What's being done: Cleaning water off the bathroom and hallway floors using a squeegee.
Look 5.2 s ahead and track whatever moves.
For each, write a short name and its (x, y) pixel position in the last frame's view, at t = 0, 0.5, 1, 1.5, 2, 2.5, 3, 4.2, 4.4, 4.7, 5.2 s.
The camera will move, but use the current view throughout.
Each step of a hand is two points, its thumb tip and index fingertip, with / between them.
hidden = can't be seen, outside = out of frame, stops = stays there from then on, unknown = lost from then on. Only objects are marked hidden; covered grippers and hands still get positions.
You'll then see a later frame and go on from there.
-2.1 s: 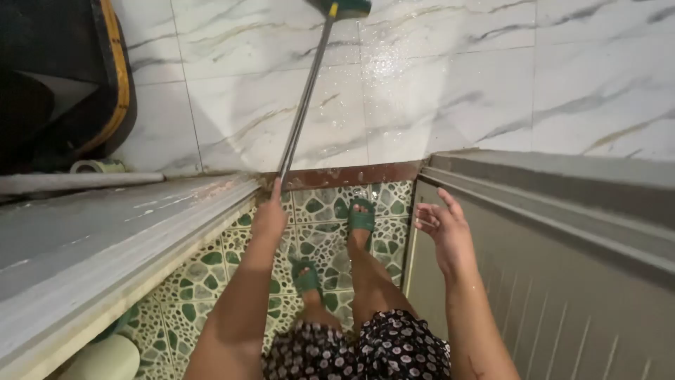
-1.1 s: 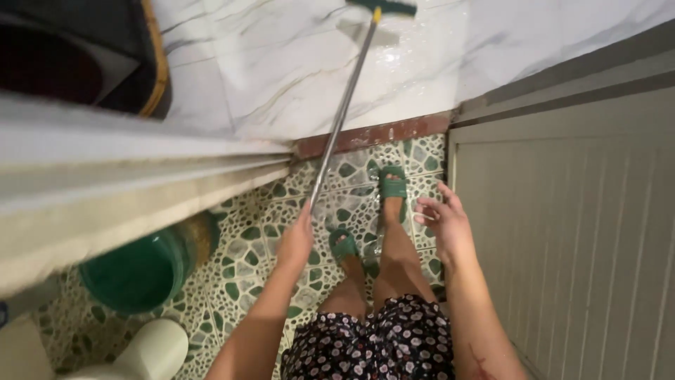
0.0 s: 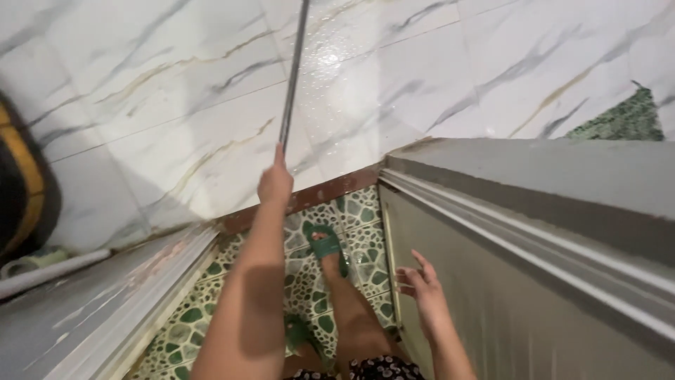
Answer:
green floor squeegee with metal handle: (297, 58) (272, 164) (251, 275) (240, 330) (292, 210) (342, 113) (318, 215) (193, 246) (219, 278) (249, 314) (225, 310)
left hand: (281, 169)/(278, 143) (255, 266)/(254, 239) (232, 376)/(230, 352) outside (270, 304)/(268, 280) (330, 183)/(326, 166) (286, 319)/(287, 291) (224, 331)/(215, 312) outside/(235, 360) outside outside
right hand: (409, 270)/(413, 253) (376, 323)/(383, 299) (339, 375)/(341, 347) outside/(328, 353) (378, 339)/(381, 315) (416, 335)/(418, 315) (387, 344)/(384, 324) (370, 329)/(368, 307) (353, 336)/(351, 314) (335, 347)/(332, 324) (346, 358)/(345, 335)

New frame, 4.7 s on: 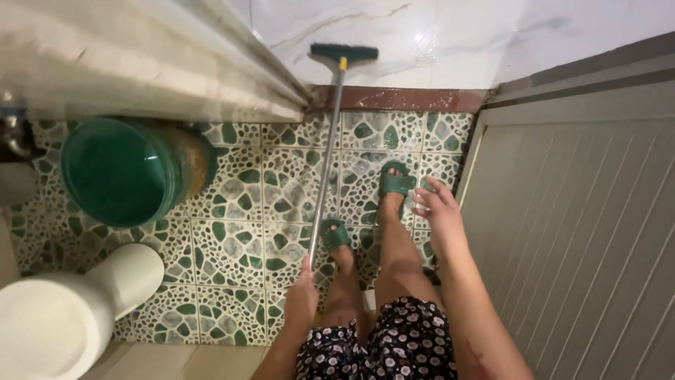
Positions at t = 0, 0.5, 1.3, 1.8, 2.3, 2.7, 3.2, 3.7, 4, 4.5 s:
green floor squeegee with metal handle: (328, 164) (338, 115) (367, 77) (325, 188) (430, 59) (415, 106) (370, 166) (432, 42) outside outside
left hand: (309, 277)/(303, 254) (313, 224)/(312, 206) (326, 195)/(326, 170) (274, 296)/(276, 275) (373, 147)/(375, 131) (352, 201)/(358, 178) (301, 269)/(303, 245) (379, 138)/(370, 115) (383, 69)/(375, 40) outside
right hand: (428, 192)/(426, 178) (430, 212)/(430, 198) (484, 177)/(482, 165) (460, 159)/(458, 143) (489, 190)/(487, 175) (507, 177)/(501, 166) (519, 116)/(509, 103) (623, 47)/(606, 29) outside outside

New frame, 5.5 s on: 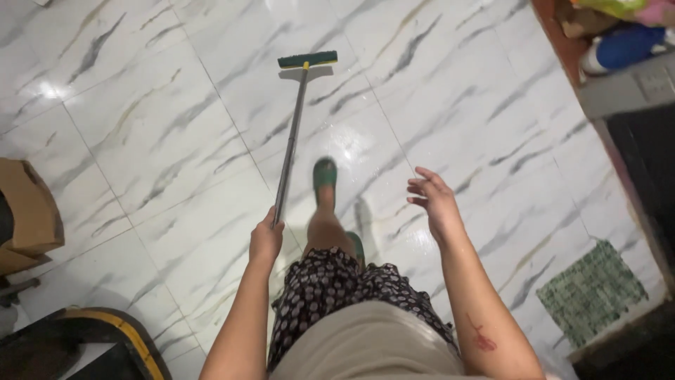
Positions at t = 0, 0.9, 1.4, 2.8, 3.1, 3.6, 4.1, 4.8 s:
green floor squeegee with metal handle: (292, 139) outside outside (342, 6) (348, 27) (316, 161) (352, 67) (328, 165)
left hand: (282, 225)/(273, 208) outside outside (344, 81)/(339, 70) (345, 94)/(341, 87) (303, 242)/(296, 231) (338, 127)/(335, 116) (315, 251)/(308, 238)
right hand: (423, 182)/(416, 170) (412, 5)/(407, 7) outside (442, 102)/(436, 102) (477, 99)/(470, 98) (442, 130)/(435, 126) (466, 154)/(459, 149) (470, 153)/(461, 146)

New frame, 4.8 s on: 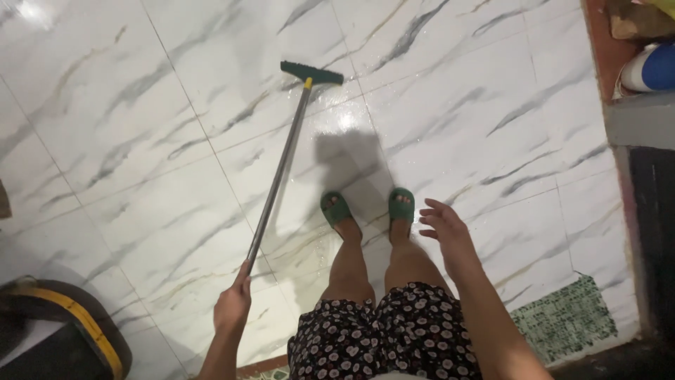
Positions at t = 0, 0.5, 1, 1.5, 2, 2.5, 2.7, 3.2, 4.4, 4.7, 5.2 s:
green floor squeegee with metal handle: (280, 177) (437, 30) (410, 81) (348, 143) (420, 58) (310, 177) (295, 119) (268, 136) (311, 173) (258, 267) (392, 131)
left hand: (248, 281)/(244, 262) (389, 104)/(386, 89) (356, 160)/(357, 144) (300, 235)/(294, 223) (368, 127)/(368, 113) (276, 279)/(268, 265) (272, 210)/(262, 198) (265, 226)/(261, 207) (270, 263)/(272, 246) (204, 376)/(202, 354) (342, 207)/(340, 191)
right hand: (430, 218)/(425, 202) (528, 234)/(520, 222) (533, 236)/(525, 225) (545, 226)/(534, 214) (562, 239)/(553, 227) (526, 218)/(516, 206) (514, 222)/(506, 208) (452, 244)/(450, 230) (433, 306)/(434, 288) (411, 296)/(411, 278) (475, 299)/(475, 282)

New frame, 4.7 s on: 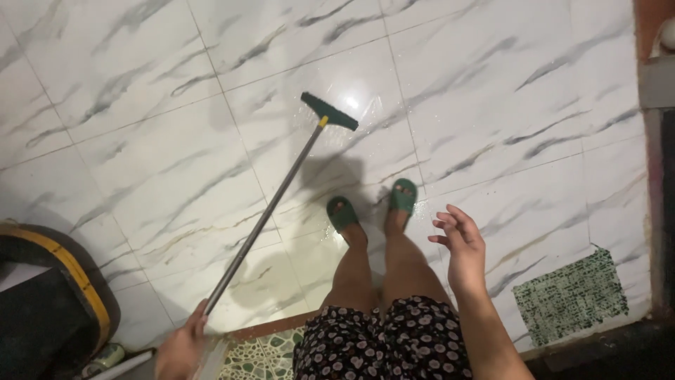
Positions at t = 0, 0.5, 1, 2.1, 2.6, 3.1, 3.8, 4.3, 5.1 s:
green floor squeegee with metal handle: (269, 211) (431, 53) (513, 35) (307, 51) (278, 248) (234, 121) (265, 265) (347, 94) (318, 204)
left hand: (206, 319)/(205, 297) (369, 138)/(367, 122) (439, 106)/(448, 83) (299, 157)/(285, 137) (268, 337)/(259, 312) (238, 216)/(225, 199) (227, 371)/(223, 347) (316, 168)/(313, 152) (274, 313)/(271, 291)
right hand: (449, 225)/(448, 208) (519, 231)/(517, 215) (560, 256)/(557, 240) (494, 214)/(490, 201) (422, 239)/(423, 221) (377, 272)/(383, 253) (368, 281)/(372, 262) (427, 279)/(430, 262) (436, 246)/(436, 230)

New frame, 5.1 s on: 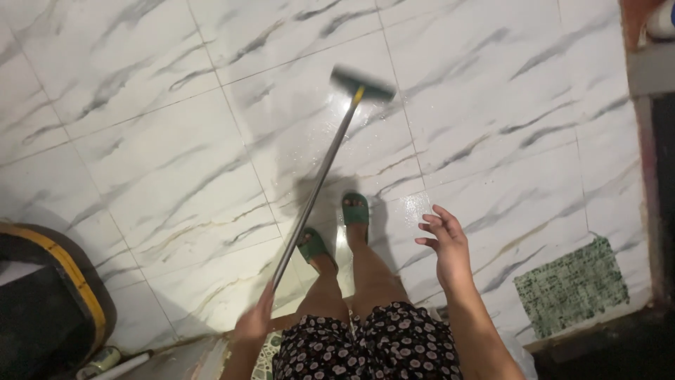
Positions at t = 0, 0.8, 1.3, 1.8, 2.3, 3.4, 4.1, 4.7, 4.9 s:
green floor squeegee with metal handle: (314, 192) (374, 141) (309, 177) (457, 155) (365, 154) (526, 139) (327, 163) (291, 175) (316, 129)
left hand: (272, 303)/(269, 282) (298, 206)/(308, 190) (222, 240)/(219, 224) (379, 177)/(391, 160) (274, 165)/(286, 154) (452, 142)/(473, 132) (223, 213)/(243, 194) (206, 243)/(213, 225) (259, 191)/(266, 174)
right hand: (435, 222)/(434, 208) (485, 265)/(484, 250) (447, 272)/(448, 259) (433, 334)/(438, 320) (428, 324)/(433, 310) (507, 351)/(508, 340) (470, 294)/(471, 283) (414, 280)/(419, 266) (415, 295)/(420, 280)

